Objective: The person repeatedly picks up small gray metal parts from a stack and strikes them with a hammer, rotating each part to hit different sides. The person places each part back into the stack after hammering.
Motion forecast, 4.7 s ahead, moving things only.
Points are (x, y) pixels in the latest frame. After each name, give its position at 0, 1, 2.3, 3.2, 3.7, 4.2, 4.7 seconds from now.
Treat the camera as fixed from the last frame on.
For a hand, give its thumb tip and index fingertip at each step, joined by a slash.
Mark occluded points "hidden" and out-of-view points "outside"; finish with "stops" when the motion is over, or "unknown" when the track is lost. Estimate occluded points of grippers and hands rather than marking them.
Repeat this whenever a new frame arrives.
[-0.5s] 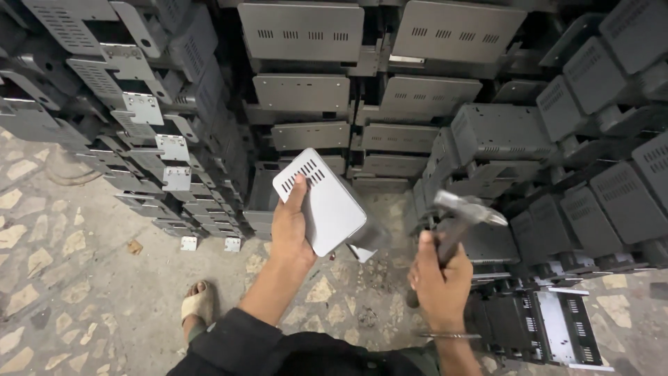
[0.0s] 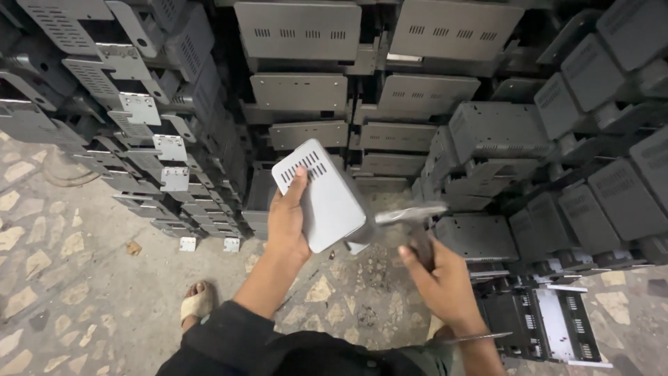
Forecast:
gray vented metal casing: (320, 198) (323, 193) (322, 250) (343, 175) (312, 182) (311, 179) (319, 180)
hammer with dark handle: (420, 236) (423, 239) (387, 278) (412, 237) (417, 209) (439, 205) (398, 224)
left hand: (298, 174)/(306, 176) (299, 168)/(309, 171) (361, 225)/(351, 217) (285, 166)/(306, 168) (291, 158)/(297, 170) (295, 154)/(292, 162) (303, 158)/(304, 164)
right hand: (405, 254)/(407, 260) (400, 242)/(403, 249) (373, 279)/(367, 290) (415, 212)/(402, 227) (404, 216)/(409, 236) (414, 213)/(409, 232) (381, 222)/(392, 239)

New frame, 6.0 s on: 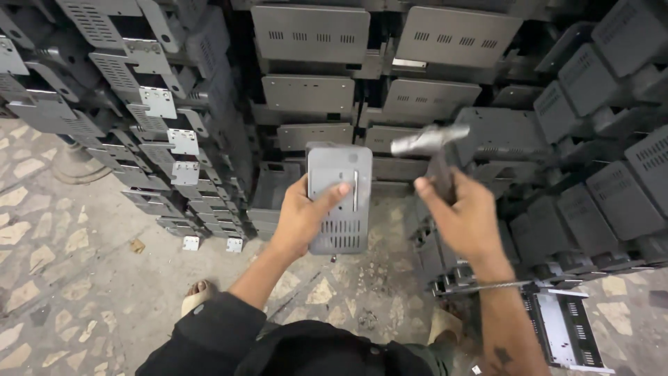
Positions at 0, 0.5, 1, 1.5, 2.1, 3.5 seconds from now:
gray vented metal casing: (339, 198) (346, 200) (345, 192) (343, 193) (339, 198) (330, 275)
hammer with dark handle: (439, 165) (479, 165) (431, 184) (459, 165) (418, 195) (388, 277)
left hand: (355, 187)/(340, 185) (364, 201)/(348, 198) (368, 201)/(351, 196) (365, 207)/(348, 204) (362, 208)/(346, 204) (275, 223)/(287, 237)
right hand: (419, 186)/(431, 199) (450, 174)/(450, 191) (418, 198)/(430, 218) (439, 191)/(446, 201) (401, 217)/(407, 224) (388, 280)/(381, 286)

